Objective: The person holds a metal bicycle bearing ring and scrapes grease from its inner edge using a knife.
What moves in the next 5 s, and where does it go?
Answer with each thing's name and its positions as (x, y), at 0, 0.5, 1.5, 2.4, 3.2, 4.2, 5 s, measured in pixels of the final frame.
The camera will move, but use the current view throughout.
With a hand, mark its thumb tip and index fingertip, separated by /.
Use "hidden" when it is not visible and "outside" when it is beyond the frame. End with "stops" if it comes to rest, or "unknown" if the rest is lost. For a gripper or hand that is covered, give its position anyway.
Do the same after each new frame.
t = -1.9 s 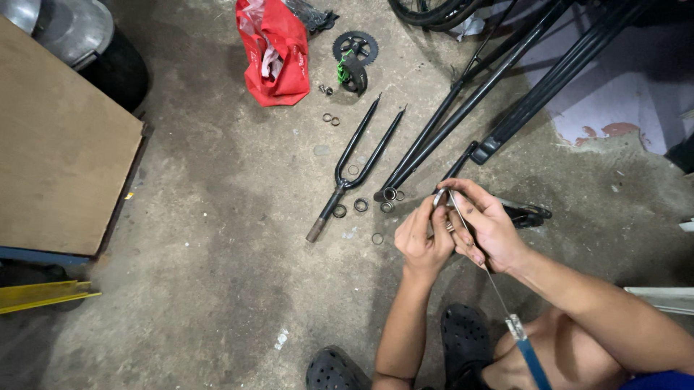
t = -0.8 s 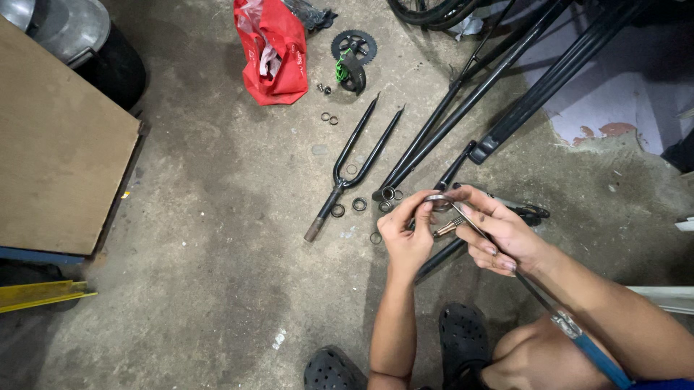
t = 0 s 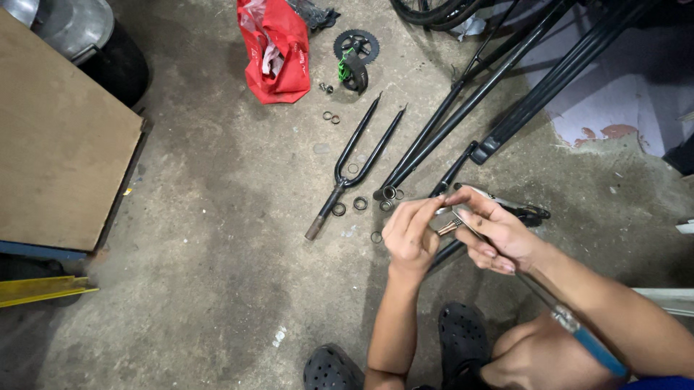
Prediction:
knife with blue handle: (540, 294) (533, 298) (525, 288) (535, 300) (531, 298) (548, 299) (537, 302)
left hand: (427, 215)/(438, 196) (431, 212)/(442, 192) (432, 202)/(437, 190) (432, 211)/(441, 196) (431, 200)/(437, 194) (432, 205)/(437, 194) (437, 209)/(438, 200)
right hand: (467, 210)/(449, 203) (469, 205)/(453, 196) (464, 196)/(447, 190) (470, 207)/(454, 201) (466, 205)/(451, 204) (478, 209)/(452, 205) (478, 210)/(459, 194)

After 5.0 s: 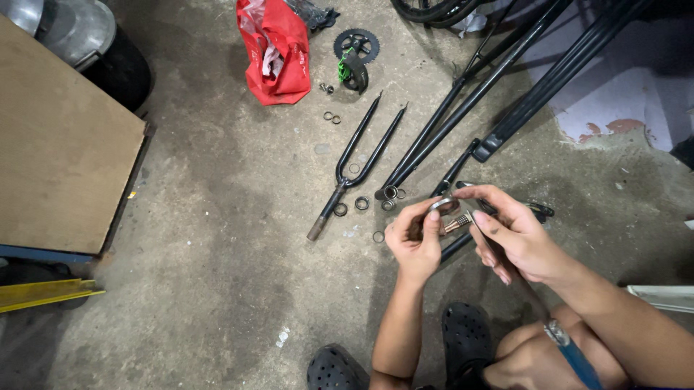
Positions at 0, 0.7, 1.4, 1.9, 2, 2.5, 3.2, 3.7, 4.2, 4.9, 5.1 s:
knife with blue handle: (538, 305) (544, 305) (555, 302) (556, 304) (556, 304) (556, 302) (556, 296) (556, 296) (557, 297) stops
left hand: (435, 211)/(437, 202) (442, 213)/(443, 205) (436, 212)/(440, 210) (434, 213)/(440, 214) (433, 215)/(439, 216) (436, 218)/(437, 219) (441, 214)/(442, 210) (445, 218)/(443, 212) stops
right hand: (477, 212)/(458, 196) (476, 212)/(455, 202) (472, 210)/(452, 207) (468, 210)/(451, 209) (468, 210)/(450, 210) (464, 211)/(447, 213) (466, 207)/(447, 207) stops

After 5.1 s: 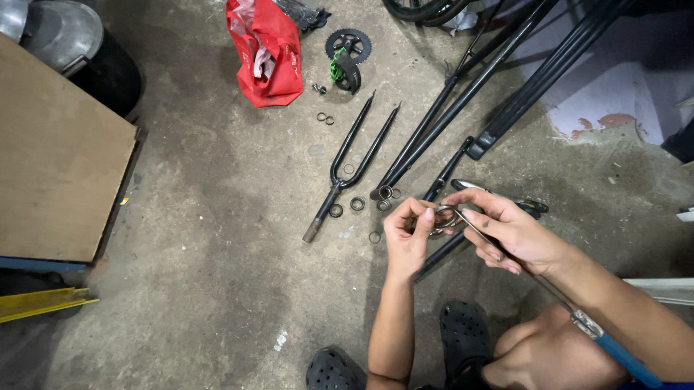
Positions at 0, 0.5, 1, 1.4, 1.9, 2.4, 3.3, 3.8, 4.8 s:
knife with blue handle: (557, 298) (558, 298) (558, 299) (546, 289) (545, 289) (544, 296) (548, 300) (548, 299) (533, 307)
metal bearing ring: (445, 216) (444, 218) (445, 217) (450, 214) (443, 214) (440, 223) (454, 232) (453, 231) (449, 228)
left hand: (431, 209)/(435, 217) (431, 212)/(433, 218) (434, 218)/(432, 220) (449, 220)/(440, 215) (438, 224)/(433, 215) (438, 234)/(432, 225) (470, 252)/(437, 228) (471, 250)/(426, 219) (446, 247)/(432, 212)
right hand: (468, 211)/(447, 208) (467, 213)/(446, 209) (466, 213)/(447, 211) (461, 208)/(443, 201) (455, 209)/(439, 206) (453, 218)/(438, 216) (476, 218)/(456, 208) (478, 218)/(457, 206) (468, 222)/(450, 210)

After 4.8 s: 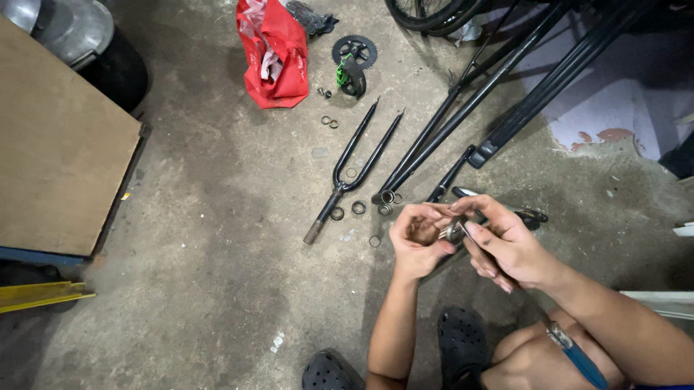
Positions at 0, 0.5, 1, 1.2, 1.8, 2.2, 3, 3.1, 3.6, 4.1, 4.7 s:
knife with blue handle: (537, 309) (540, 309) (541, 310) (544, 309) (533, 306) (509, 297) (471, 275) (473, 275) (476, 271) (482, 259) (481, 256)
metal bearing ring: (454, 230) (454, 227) (449, 230) (450, 230) (450, 231) (452, 227) (435, 214) (434, 213) (421, 202) (419, 199) (401, 205)
left hand: (452, 248)/(438, 213) (441, 242)/(441, 211) (446, 243)/(449, 218) (444, 243)/(449, 221) (454, 243)/(449, 220) (449, 237)/(442, 214) (432, 225)/(432, 200) (425, 223)/(429, 198) (400, 206)/(413, 186) (412, 193)/(426, 191) (419, 193)/(419, 194)
right hand: (474, 224)/(455, 212) (474, 225)/(455, 210) (471, 225)/(454, 214) (470, 227)/(453, 216) (471, 225)/(454, 213) (466, 224)/(452, 213) (453, 214)/(445, 204) (452, 214)/(443, 205) (459, 209)/(450, 201) (446, 197)/(437, 189) (433, 194)/(423, 176)

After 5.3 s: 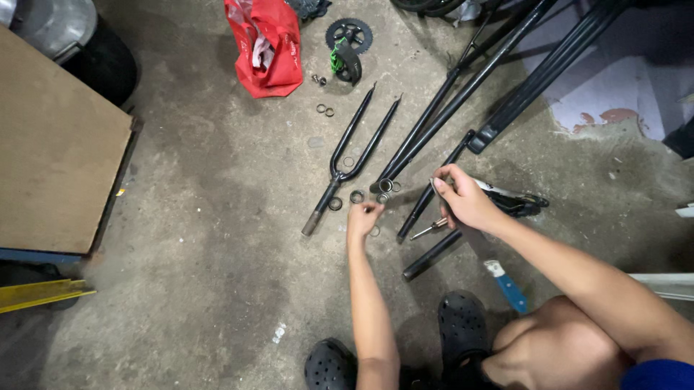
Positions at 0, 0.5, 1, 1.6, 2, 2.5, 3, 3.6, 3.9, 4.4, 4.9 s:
knife with blue handle: (480, 247) (471, 245) (464, 254) (481, 277) (491, 263) (489, 268) (486, 267) (491, 274) (466, 261) (400, 250) (396, 252)
metal bearing ring: hidden hidden (372, 183) (404, 202) (417, 210) (417, 210) (412, 210) (413, 201) (417, 199) (415, 192) (411, 194)
thin bearing seal ring: (375, 210) (375, 226) hidden hidden hidden hidden hidden hidden hidden hidden hidden
left hand: (383, 205)/(380, 205) (369, 219)/(366, 219) (362, 186)/(369, 168) (397, 220)/(410, 182) (411, 228)/(421, 189) (409, 226)/(421, 191) (401, 225)/(416, 192) (409, 200)/(412, 183) (410, 196)/(410, 183) (407, 198)/(402, 194) (399, 196)/(399, 192)
right hand: (437, 182)/(434, 181) (438, 180)/(433, 181) (431, 190)/(430, 189) (446, 217)/(440, 202) (458, 220)/(446, 208) (449, 229)/(436, 212) (449, 221)/(437, 203) (454, 214)/(443, 192) (438, 202)/(435, 183) (397, 224)/(399, 228) (391, 228)/(394, 212)

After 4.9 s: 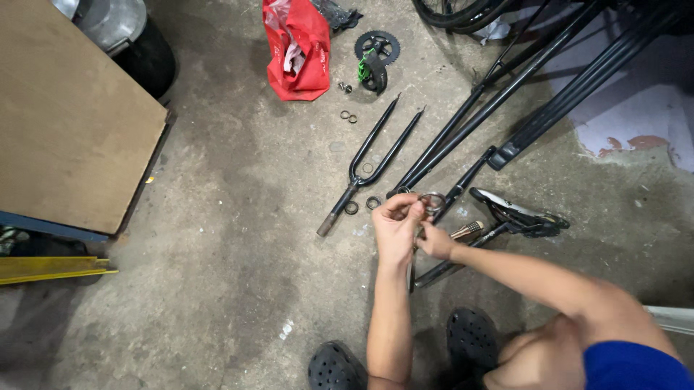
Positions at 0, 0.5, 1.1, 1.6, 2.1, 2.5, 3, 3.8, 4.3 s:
knife with blue handle: (413, 260) (418, 283) stops
metal bearing ring: (434, 203) (437, 201) (448, 205) (449, 211) (449, 211) (451, 213) (449, 206) (450, 210) (475, 211)
left hand: (422, 203)/(422, 200) (425, 206)/(424, 203) (437, 206)/(434, 202) (436, 213)/(439, 211) (436, 211)/(442, 209) (438, 214)/(442, 211) (437, 207)/(436, 202) (442, 218)/(443, 216) (474, 232)/(454, 199)
right hand: (410, 237)/(413, 221) (450, 202)/(441, 196) (461, 207)/(458, 199) (467, 209)/(459, 207) (466, 209)/(457, 206) (467, 211)/(458, 207) (465, 207)/(460, 200) (466, 209)/(460, 204) (471, 209)/(457, 213)

